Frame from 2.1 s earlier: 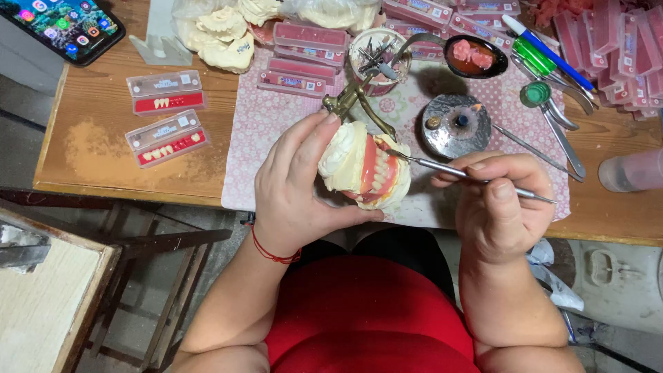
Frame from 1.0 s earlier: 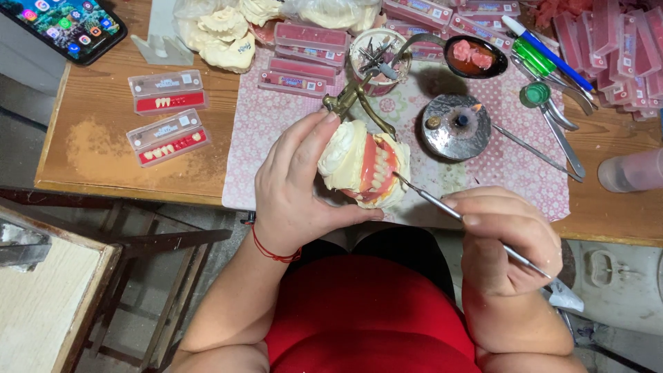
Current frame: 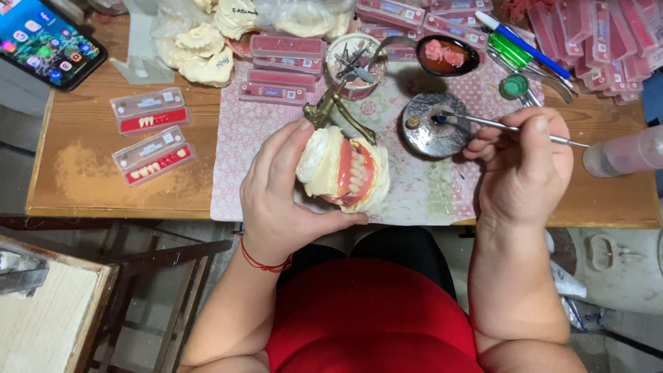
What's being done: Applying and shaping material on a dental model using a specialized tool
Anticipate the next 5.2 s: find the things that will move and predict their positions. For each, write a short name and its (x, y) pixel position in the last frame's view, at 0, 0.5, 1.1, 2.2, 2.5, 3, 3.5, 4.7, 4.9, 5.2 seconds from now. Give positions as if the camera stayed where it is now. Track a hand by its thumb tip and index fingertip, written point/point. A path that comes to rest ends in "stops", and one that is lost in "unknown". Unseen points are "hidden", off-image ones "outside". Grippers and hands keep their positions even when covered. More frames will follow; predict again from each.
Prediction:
metal wax carving tool: (510, 128) (511, 129) (512, 130) (443, 170) (441, 175) (445, 175) (457, 167) (458, 170) (463, 167) (466, 174)
right hand: (539, 115)/(513, 123) (537, 118)/(513, 122) (536, 119)/(513, 123) (471, 161)/(452, 165) (466, 167)/(449, 167) (471, 168)/(455, 168) (478, 160)/(464, 159) (478, 163)/(464, 162) (480, 162)/(471, 157) (479, 170)/(472, 161)

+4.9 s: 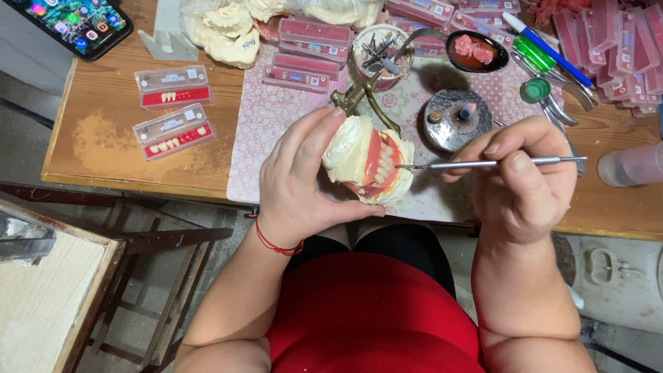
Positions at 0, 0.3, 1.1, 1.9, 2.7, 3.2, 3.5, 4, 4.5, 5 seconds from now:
dental model on brass articulator: (368, 150) (368, 150) (370, 154) (371, 158) (377, 172) (375, 175) (373, 175) (380, 173) (388, 173) (382, 176)
metal wax carving tool: (490, 163) (494, 169) (586, 97) (444, 156) (458, 182) (449, 195) (447, 205) (457, 205) (468, 189) (450, 174)
left hand: (386, 209)/(337, 117) (386, 210)/(337, 117) (386, 215)/(338, 119) (385, 217)/(341, 123) (377, 218)/(360, 149) (377, 203)/(355, 162) (375, 204)/(347, 171) (386, 210)/(360, 150) (383, 220)/(365, 142) (354, 166)/(369, 116)
right hand: (509, 158)/(498, 153) (509, 165)/(499, 157) (604, 82)/(589, 86) (393, 221)/(430, 186) (376, 242)/(431, 219) (367, 235)/(416, 233) (377, 235)/(415, 244) (373, 229)/(417, 240) (391, 237)/(450, 219) (424, 229)/(449, 193)

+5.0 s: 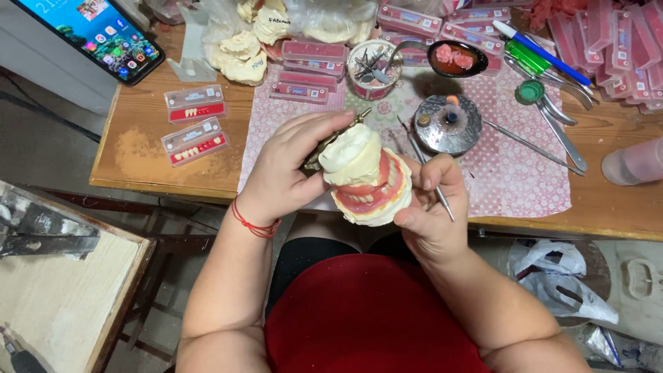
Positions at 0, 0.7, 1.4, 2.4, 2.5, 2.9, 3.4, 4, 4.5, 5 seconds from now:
dental model on brass articulator: (365, 171) (354, 165) (343, 149) (329, 139) (329, 139) (329, 136) stops
metal wax carving tool: (426, 168) (416, 164) (485, 153) (437, 232) (419, 240) (423, 233) (414, 237) (398, 238) stops
left hand: (338, 162)/(350, 118) (341, 140)/(349, 124) (339, 137)/(318, 82) (371, 222)/(346, 166) (376, 217)/(361, 163) (375, 195)/(361, 167) (372, 189)/(362, 167) (374, 189)/(359, 165) stops
right hand: (400, 217)/(429, 186) (380, 199)/(411, 179) (479, 152)/(484, 123) (412, 221)/(439, 225) (388, 219)/(409, 224) (387, 204)/(401, 220) (381, 207)/(397, 225) (373, 206)/(383, 223) (375, 206)/(375, 215) (373, 207)/(374, 218)

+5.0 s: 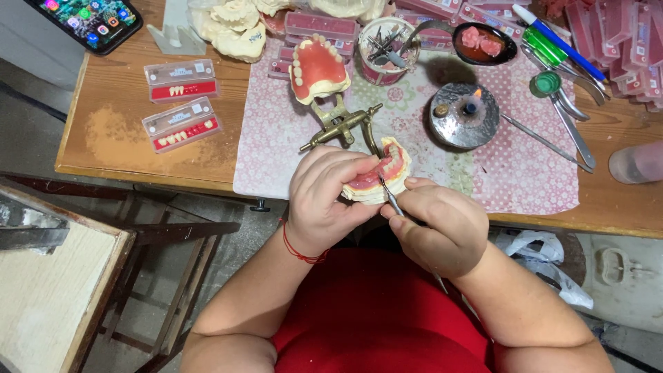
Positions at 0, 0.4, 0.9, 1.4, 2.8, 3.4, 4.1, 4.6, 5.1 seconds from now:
dental model on brass articulator: (346, 126) (355, 129) (355, 129) (355, 129) (355, 129) (355, 129) (353, 111) (349, 111) (346, 114)
metal wax carving tool: (414, 238) (456, 221) (482, 202) (499, 181) (531, 139) (546, 128) (551, 82) (481, 184) (494, 198)
left hand: (392, 189)/(376, 160) (383, 217)/(369, 160) (375, 182)/(373, 174) (350, 178)/(344, 169) (486, 35)/(450, 16) (359, 185)/(371, 131) (375, 178)/(376, 135) (382, 175)/(375, 145) (382, 175)/(375, 147)
right hand: (387, 209)/(388, 220) (422, 216)/(430, 220) (454, 182)/(475, 192) (478, 170)/(499, 173) (536, 134)/(523, 129) (558, 123)/(547, 124) (572, 79)/(557, 78) (505, 188)/(488, 181) (501, 207)/(494, 197)

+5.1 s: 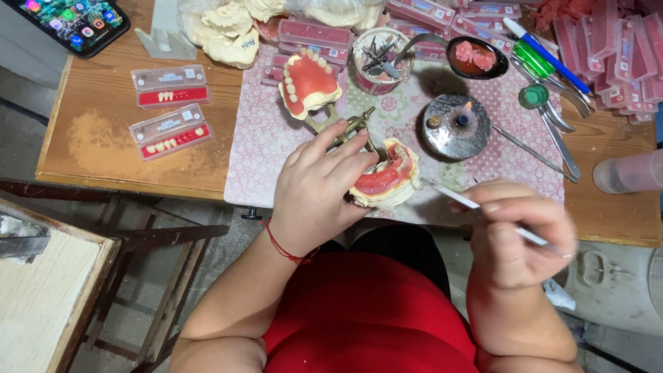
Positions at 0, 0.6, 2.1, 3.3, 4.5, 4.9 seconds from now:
metal wax carving tool: (492, 216) (546, 100) (487, 173) (562, 97) (488, 156) (496, 151)
left hand: (379, 188)/(373, 160) (374, 189)/(364, 165) (378, 190)/(369, 161) (363, 188)/(370, 162) (378, 189)/(369, 162) (375, 190)/(369, 162)
right hand: (500, 225)/(492, 214) (564, 93)/(549, 93) (499, 172)/(494, 163) (584, 90)/(571, 89) (500, 151)/(493, 140) (512, 146)/(507, 130)

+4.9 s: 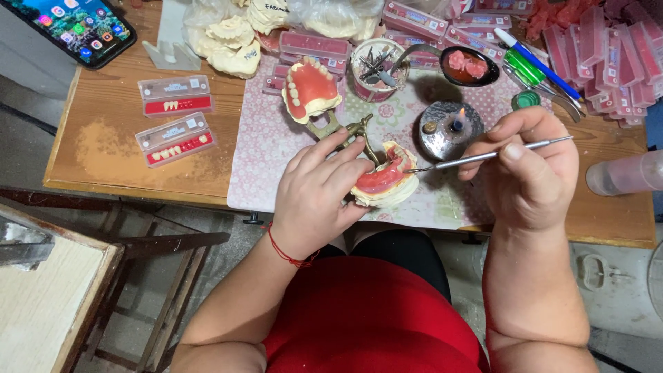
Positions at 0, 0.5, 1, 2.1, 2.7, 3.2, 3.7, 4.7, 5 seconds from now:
metal wax carving tool: (489, 155) (579, 103) (576, 119) (508, 164) stops
left hand: (374, 195)/(368, 168) (354, 193)/(367, 167) (360, 193)/(368, 170) (334, 199)/(331, 147) (136, 166)/(133, 165) (158, 108)/(160, 110) (170, 105)/(169, 101) (155, 93)/(157, 96) (229, 128)/(234, 127)
right hand: (504, 150)/(499, 135) (602, 98)/(589, 94) (582, 140)/(578, 119) (450, 196)/(472, 204) (433, 171)/(434, 162) (427, 171)/(430, 164) (425, 177)/(427, 168) (421, 180)/(422, 174) (424, 178)/(424, 174)

